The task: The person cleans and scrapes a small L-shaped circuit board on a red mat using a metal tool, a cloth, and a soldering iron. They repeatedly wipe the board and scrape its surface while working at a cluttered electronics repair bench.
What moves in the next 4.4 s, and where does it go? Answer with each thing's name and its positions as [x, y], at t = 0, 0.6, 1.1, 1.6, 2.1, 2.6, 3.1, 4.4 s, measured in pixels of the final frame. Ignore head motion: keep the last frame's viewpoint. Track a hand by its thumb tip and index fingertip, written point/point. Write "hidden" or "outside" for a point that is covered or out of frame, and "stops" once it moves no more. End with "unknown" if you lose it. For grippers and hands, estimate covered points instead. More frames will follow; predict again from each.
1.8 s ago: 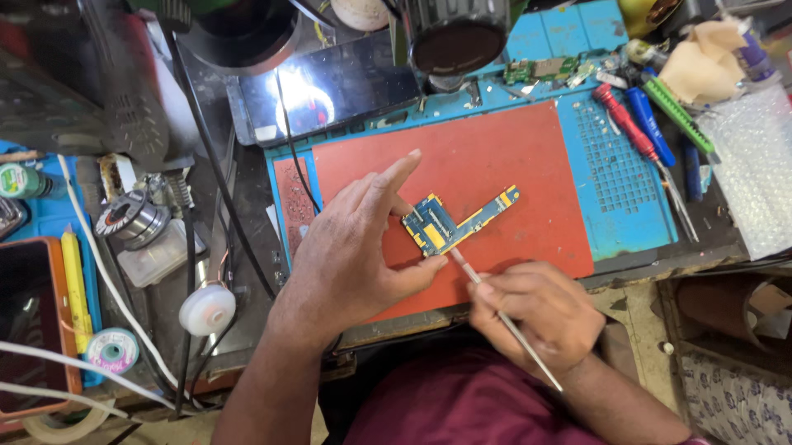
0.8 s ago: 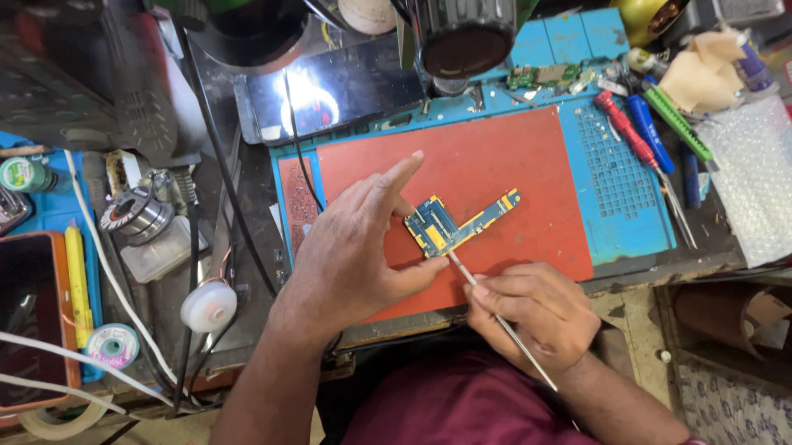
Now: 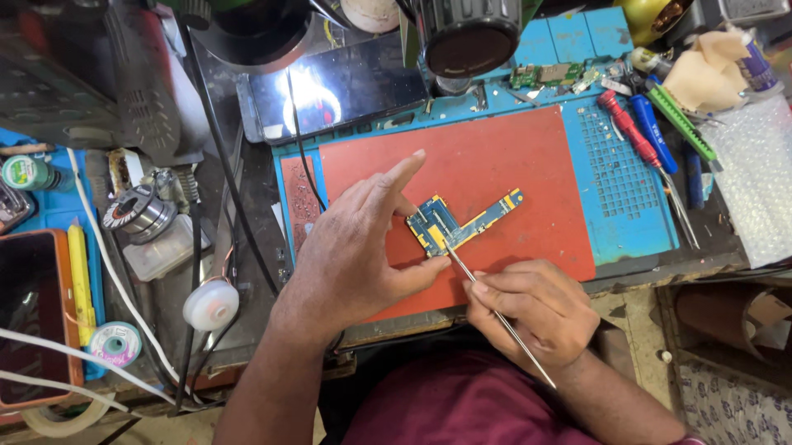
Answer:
metal tweezers: [501, 318] [510, 313] [503, 314] [501, 310] [506, 302] stops
right hand: [470, 286]/[483, 286] [476, 281]/[490, 280] [466, 285]/[481, 284] [471, 278]/[485, 278] [472, 275]/[487, 274] [470, 278]/[482, 276] [470, 275]/[482, 272] [469, 273]/[482, 269]

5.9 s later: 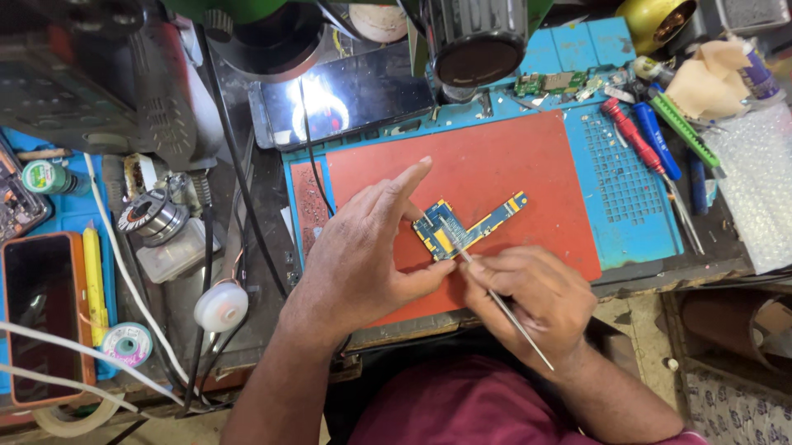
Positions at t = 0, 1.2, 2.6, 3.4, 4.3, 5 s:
metal tweezers: [502, 305] [504, 293] [566, 350] [420, 288] [491, 302] [447, 319]
beige cloth: [709, 80] [709, 80] [709, 80] [691, 88] [562, 308] [639, 296]
left hand: [445, 267]/[424, 157] [444, 268]/[425, 157] [432, 286]/[404, 207] [412, 294]/[428, 277] [497, 315]/[508, 295] [444, 337]/[453, 318]
right hand: [465, 275]/[478, 267] [467, 260]/[477, 252] [522, 332]/[576, 349] [681, 99]/[676, 39] [537, 279]/[533, 257] [590, 258]/[565, 244]

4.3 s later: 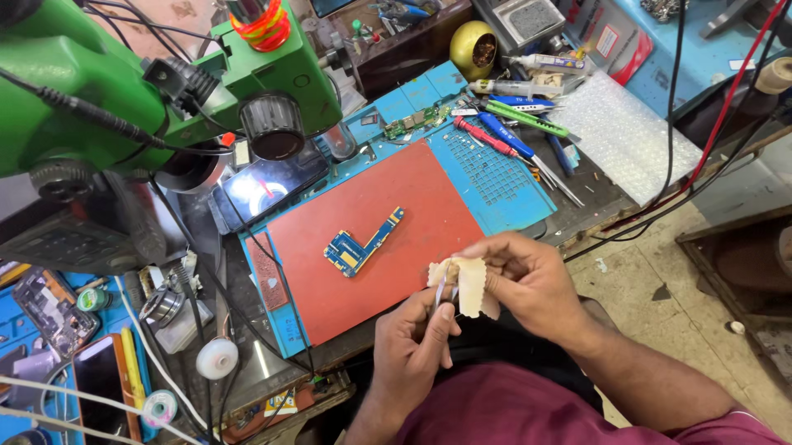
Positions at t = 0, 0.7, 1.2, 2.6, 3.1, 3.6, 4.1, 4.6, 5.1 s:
metal tweezers: [442, 300] [419, 328] [362, 308] [379, 296] [377, 295] [355, 305] [422, 344] [481, 352] [523, 391]
beige cloth: [463, 282] [488, 252] [608, 92] stops
left hand: [446, 309]/[457, 291] [418, 344]/[426, 326] [368, 318]/[369, 296] [381, 309]/[385, 288] [379, 308]/[385, 287] [358, 315]/[368, 288] [415, 346]/[419, 331] [411, 374]/[410, 367] [438, 424]/[432, 413]
right hand: [475, 269]/[465, 252] [504, 238]/[473, 233] [451, 24]/[448, 15] outside outside outside [449, 371]/[439, 366] [449, 379]/[445, 363] [507, 428]/[483, 412]

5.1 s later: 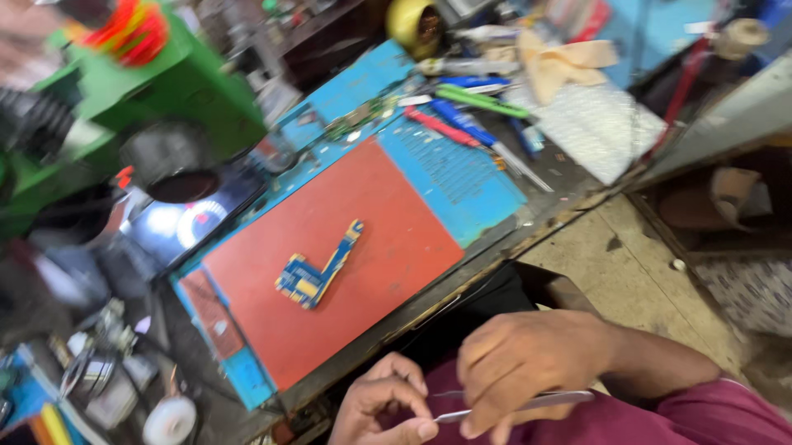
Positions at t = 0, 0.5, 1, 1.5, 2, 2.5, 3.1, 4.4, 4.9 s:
L-shaped blue circuit board: [314, 277] [314, 277] [314, 277] [314, 277] [314, 277] [314, 277] [333, 293] [310, 281] [313, 280]
metal tweezers: [514, 405] [448, 138] [439, 149] stops
red mat: [329, 261] [329, 261] [332, 253] [320, 251] [315, 246] [337, 250] stops
small metal blade: hidden hidden hidden [404, 236] [405, 229] [540, 219] [378, 243] [358, 274] [355, 254]
left hand: [428, 428]/[420, 417] [438, 292]/[434, 268] [423, 280]/[409, 254] [360, 260]/[351, 236] [368, 263]/[358, 238] [435, 283]/[429, 265] [337, 308]/[278, 231] [328, 298]/[263, 224] [330, 300]/[262, 224]
right hand: [500, 439]/[474, 427] [452, 164]/[468, 136] [499, 199]/[500, 175] [426, 261]/[418, 242] [410, 244]/[416, 227] [545, 218]/[550, 208] [396, 238]/[383, 229] [383, 280]/[374, 268] [383, 266]/[371, 255]

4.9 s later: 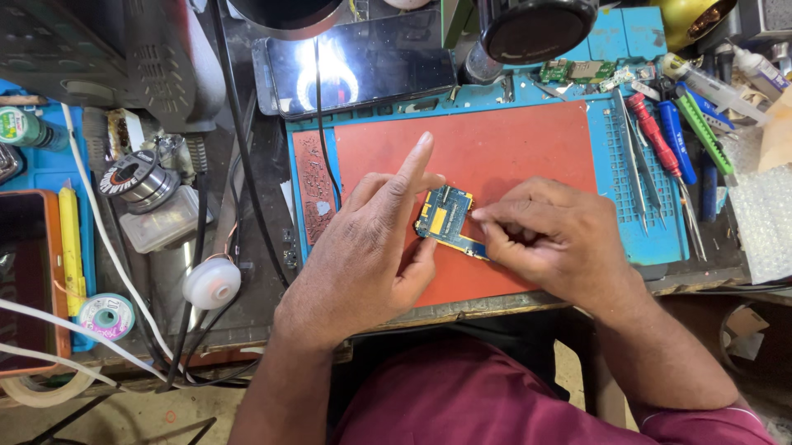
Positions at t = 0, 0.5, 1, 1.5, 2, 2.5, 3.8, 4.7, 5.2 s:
small metal blade: [469, 214] [466, 227] [460, 243] [460, 243] [468, 220] [466, 212] [469, 205] [462, 207] [564, 229]
left hand: [427, 248]/[422, 133] [427, 250]/[422, 135] [427, 248]/[419, 135] [430, 250]/[420, 138] [430, 249]/[420, 136] [430, 249]/[422, 137] [430, 251]/[421, 140] [429, 251]/[421, 140] [429, 252]/[383, 138]
right hand: [485, 240]/[481, 224] [483, 249]/[476, 233] [478, 249]/[473, 234] [477, 248]/[475, 233] [484, 236]/[482, 219] [482, 240]/[477, 225] [482, 227]/[478, 209] [478, 227]/[474, 209] [577, 248]/[578, 230]

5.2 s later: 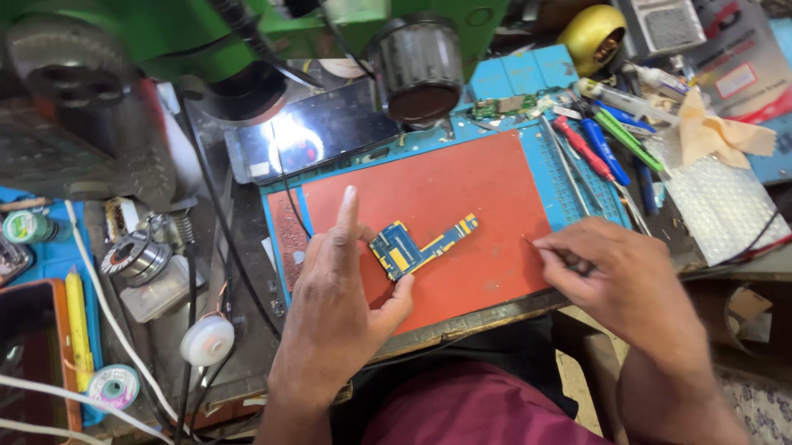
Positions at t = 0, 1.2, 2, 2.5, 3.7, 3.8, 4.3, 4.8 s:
small metal blade: [528, 241] [438, 269] [435, 278] [444, 261] [438, 260] [432, 273] [434, 264] [434, 262]
left hand: [406, 280]/[345, 186] [429, 285]/[368, 206] [428, 288]/[369, 208] [431, 290]/[373, 209] stops
right hand: [545, 256]/[542, 240] [456, 274]/[451, 261] [455, 279]/[450, 264] [457, 276]/[450, 260] [452, 278]/[447, 260] stops

